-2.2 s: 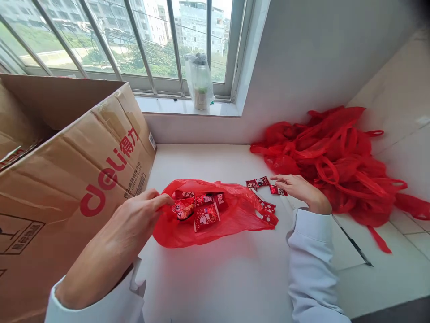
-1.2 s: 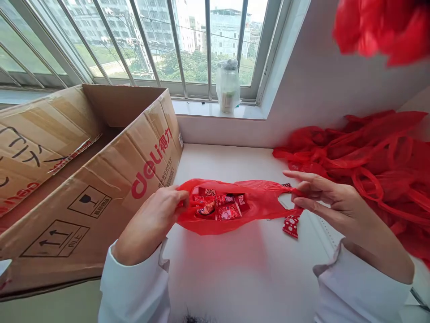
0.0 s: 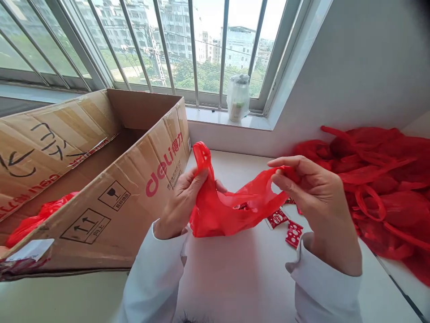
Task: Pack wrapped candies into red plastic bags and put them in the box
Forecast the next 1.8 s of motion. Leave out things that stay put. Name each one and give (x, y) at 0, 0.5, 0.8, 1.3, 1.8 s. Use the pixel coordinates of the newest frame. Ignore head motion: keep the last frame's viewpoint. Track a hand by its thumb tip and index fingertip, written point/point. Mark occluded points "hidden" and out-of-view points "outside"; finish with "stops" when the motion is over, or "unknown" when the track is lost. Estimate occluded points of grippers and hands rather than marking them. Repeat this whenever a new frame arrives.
red plastic bag with candies: (228, 212) (224, 240) (227, 232) (229, 233) (234, 225)
left hand: (210, 168)/(217, 184) (256, 220)/(251, 232) (246, 192)/(236, 229) (236, 221)/(239, 230) (228, 200)/(237, 206)
right hand: (274, 177)/(268, 168) (230, 222)/(219, 200) (248, 200)/(247, 202) (252, 193)/(242, 196) (242, 199)/(237, 203)

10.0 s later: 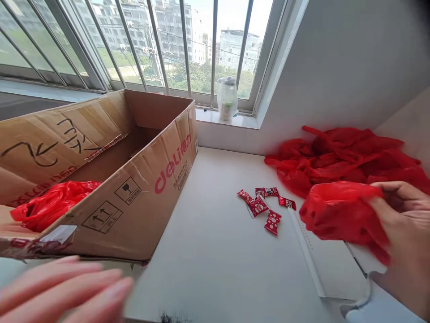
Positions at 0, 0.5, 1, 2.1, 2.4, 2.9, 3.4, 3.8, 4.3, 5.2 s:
red plastic bag with candies: (322, 201) (218, 211) (219, 210) (225, 202) (230, 208) (234, 214) (220, 221) (220, 229) (230, 228) (220, 230)

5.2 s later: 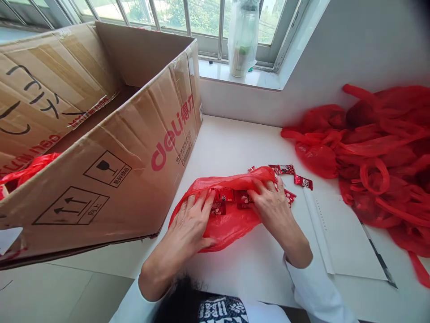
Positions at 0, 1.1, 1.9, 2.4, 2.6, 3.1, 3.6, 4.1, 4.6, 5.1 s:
red plastic bag with candies: (228, 209) (225, 209) (226, 210) (233, 204) (236, 205) (226, 212) (240, 212) (236, 206) (237, 207) (232, 213)
red candy packet with white dots: (292, 198) (292, 198) (300, 196) (228, 215) stops
left hand: (210, 237)/(215, 195) (202, 207)/(206, 216) (207, 210)/(218, 204) (204, 205)/(223, 189) (205, 206)/(226, 194) (199, 226)/(209, 193) (230, 215)/(238, 215) (221, 207)/(233, 206) (220, 209)/(239, 202) (194, 226)/(204, 202)
right hand: (258, 197)/(251, 198) (316, 173)/(318, 175) (295, 201)/(307, 197) (262, 205)/(256, 187) (262, 221)/(260, 200) (245, 232)/(254, 226) (255, 220)/(264, 223) (255, 203)/(250, 195) (269, 207)/(259, 200) (281, 212)/(264, 205)

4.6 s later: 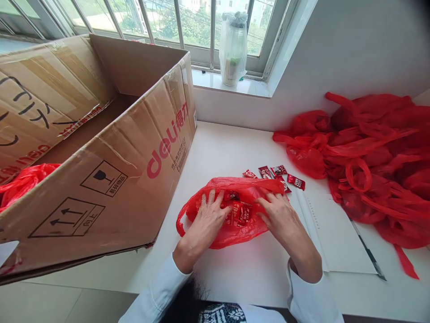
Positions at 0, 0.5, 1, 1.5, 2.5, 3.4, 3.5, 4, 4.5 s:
red plastic bag with candies: (234, 212) (229, 218) (227, 216) (229, 217) (226, 216) (256, 204) (251, 206) (248, 218) (252, 223)
left hand: (217, 214)/(235, 206) (191, 232)/(200, 207) (178, 240)/(174, 219) (190, 246)/(188, 225) unknown
right hand: (264, 209)/(254, 203) (275, 214)/(259, 208) (262, 211)/(256, 213) (256, 212)/(249, 210) (264, 217)/(245, 215) (358, 135)/(309, 137) (333, 157)/(293, 159) (314, 198)/(267, 206) (243, 171)/(190, 191)

